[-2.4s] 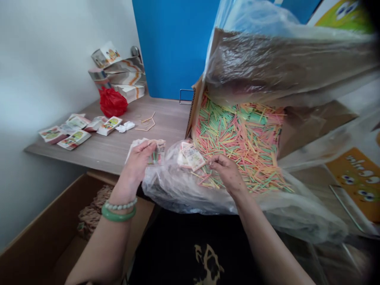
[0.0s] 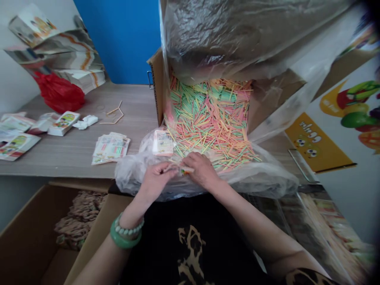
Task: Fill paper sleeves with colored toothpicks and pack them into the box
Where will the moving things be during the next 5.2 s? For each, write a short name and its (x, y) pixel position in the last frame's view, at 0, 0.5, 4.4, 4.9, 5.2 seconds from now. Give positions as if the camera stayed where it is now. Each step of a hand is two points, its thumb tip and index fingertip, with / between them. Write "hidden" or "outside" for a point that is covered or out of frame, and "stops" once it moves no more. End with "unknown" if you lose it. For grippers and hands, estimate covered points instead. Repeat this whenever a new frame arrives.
printed paper sleeve: (181, 168) (180, 150) hidden hidden hidden
left hand: (180, 171)/(180, 171) (156, 144)/(155, 144) unknown
right hand: (187, 164)/(184, 164) (176, 147)/(175, 145) unknown

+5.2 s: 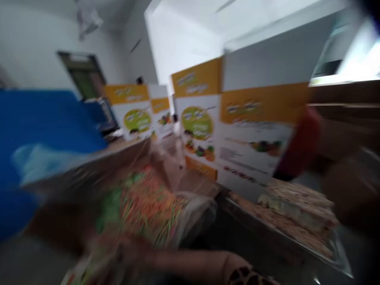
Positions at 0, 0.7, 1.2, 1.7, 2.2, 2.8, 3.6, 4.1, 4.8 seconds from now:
printed paper sleeve: hidden (112, 268) (114, 268) (115, 271) (102, 282) (105, 281) outside outside outside
bunch of colored toothpicks: hidden (96, 250) (96, 252) (95, 254) (96, 265) hidden hidden hidden hidden

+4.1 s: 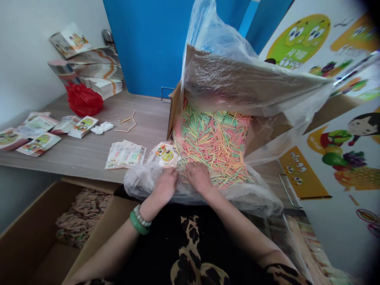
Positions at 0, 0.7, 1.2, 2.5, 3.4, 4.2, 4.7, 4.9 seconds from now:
printed paper sleeve: (166, 154) (166, 154) (166, 154) (168, 155) (189, 166) (192, 169) stops
bunch of colored toothpicks: hidden hidden hidden hidden hidden (208, 153) (204, 157) (201, 158)
left hand: (176, 178)/(179, 179) (181, 178)/(184, 172) (180, 165)/(181, 158) (162, 151)/(155, 155) (194, 162)/(192, 166) (198, 170)/(186, 174) (198, 170)/(191, 173) (196, 170)/(190, 173)
right hand: (188, 168)/(188, 169) (188, 148)/(189, 144) (190, 156)/(188, 158) (186, 168)/(183, 170) (194, 162)/(194, 165) (216, 140)/(212, 145) (210, 148)/(207, 152) (205, 150)/(200, 155)

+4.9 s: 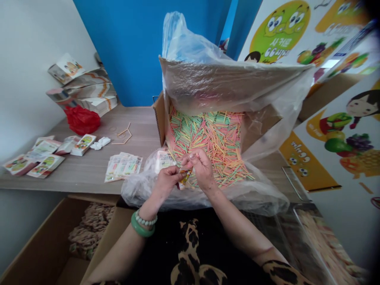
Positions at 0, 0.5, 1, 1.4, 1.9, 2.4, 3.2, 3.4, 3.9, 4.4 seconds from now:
printed paper sleeve: (184, 177) (186, 175) (182, 169) (176, 174) (165, 182) (163, 181) (165, 181) (163, 182) (169, 175) (170, 177)
left hand: (188, 175)/(183, 178) (188, 168)/(188, 172) (182, 161)/(180, 161) (178, 165)/(178, 169) (166, 180)/(168, 178) (167, 182)/(160, 191) (166, 182)/(159, 190) (166, 180)/(160, 190) (166, 180)/(170, 183) (171, 182)/(175, 184)
right hand: (191, 154)/(188, 160) (183, 158)/(177, 158) (189, 165)/(188, 166) (183, 168)/(185, 172) (181, 174)/(181, 173) (189, 167)/(188, 171) (189, 169)/(187, 166) (190, 168)/(188, 168) (177, 164)/(177, 164) (177, 170)/(177, 172)

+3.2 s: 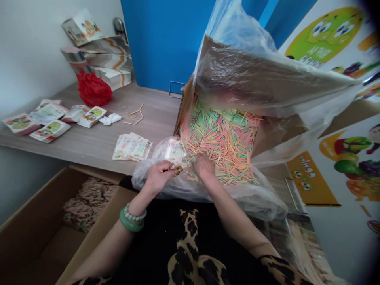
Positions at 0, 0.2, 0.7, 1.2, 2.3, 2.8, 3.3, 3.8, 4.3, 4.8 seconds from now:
printed paper sleeve: (178, 169) (176, 169) (183, 164) (185, 166) (182, 169) (183, 169) (180, 169) (178, 170) (176, 168) (175, 169)
bunch of colored toothpicks: hidden hidden (193, 157) (196, 159) (186, 156) (187, 157) (188, 155) (188, 156) (186, 156) hidden
left hand: (178, 170)/(170, 177) (178, 169)/(171, 177) (178, 168)/(182, 172) (183, 171)/(187, 173) (185, 161)/(187, 166) (187, 162)/(188, 164) (183, 162)/(185, 164) (182, 162)/(183, 165) (177, 159)/(179, 159) (176, 160)/(177, 162)
right hand: (198, 162)/(195, 159) (200, 162)/(197, 161) (198, 154)/(197, 154) (197, 160)/(195, 162) (185, 157)/(181, 157) (190, 156)/(188, 150) (194, 154)/(193, 152) (194, 154)/(193, 152) (189, 155)/(186, 153) (182, 160)/(177, 160)

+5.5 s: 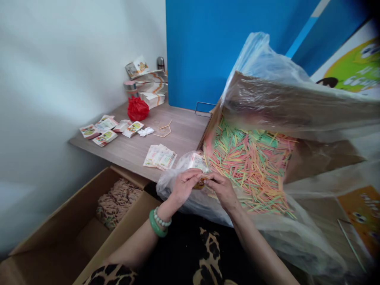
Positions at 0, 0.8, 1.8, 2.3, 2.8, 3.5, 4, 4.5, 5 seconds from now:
printed paper sleeve: (199, 181) (166, 158) stops
printed paper sleeve: (198, 162) (198, 162) (205, 164) (218, 169) (219, 174) (226, 179) (219, 173) (221, 178) (226, 178)
left hand: (201, 175)/(205, 178) (165, 150)/(162, 144) (183, 175)/(184, 169) (215, 168)/(211, 165) (217, 173)/(213, 171) (220, 178)/(225, 181) (213, 168)/(212, 166) (212, 176)/(206, 181) (219, 181)/(205, 185)
right hand: (204, 180)/(203, 182) (204, 170)/(202, 174) (214, 165)/(207, 164) (237, 163)/(230, 157) (237, 156)/(233, 154) (210, 177)/(204, 177) (212, 177)/(209, 175) (229, 168)/(225, 168) (225, 162)/(221, 164)

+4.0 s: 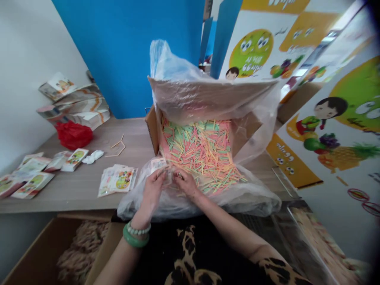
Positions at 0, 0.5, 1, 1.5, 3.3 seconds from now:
printed paper sleeve: (168, 177) (167, 182) (167, 183) (164, 184) (120, 182)
bunch of colored toothpicks: hidden (181, 169) (173, 170) (170, 173) hidden
left hand: (168, 173)/(170, 169) (171, 179)/(168, 187) (176, 182)/(166, 192) (177, 181)/(173, 189) (126, 171)/(128, 174)
right hand: (175, 179)/(172, 178) (183, 166)/(181, 167) (173, 164)/(171, 167) (168, 172)/(165, 176) (167, 170)/(168, 168)

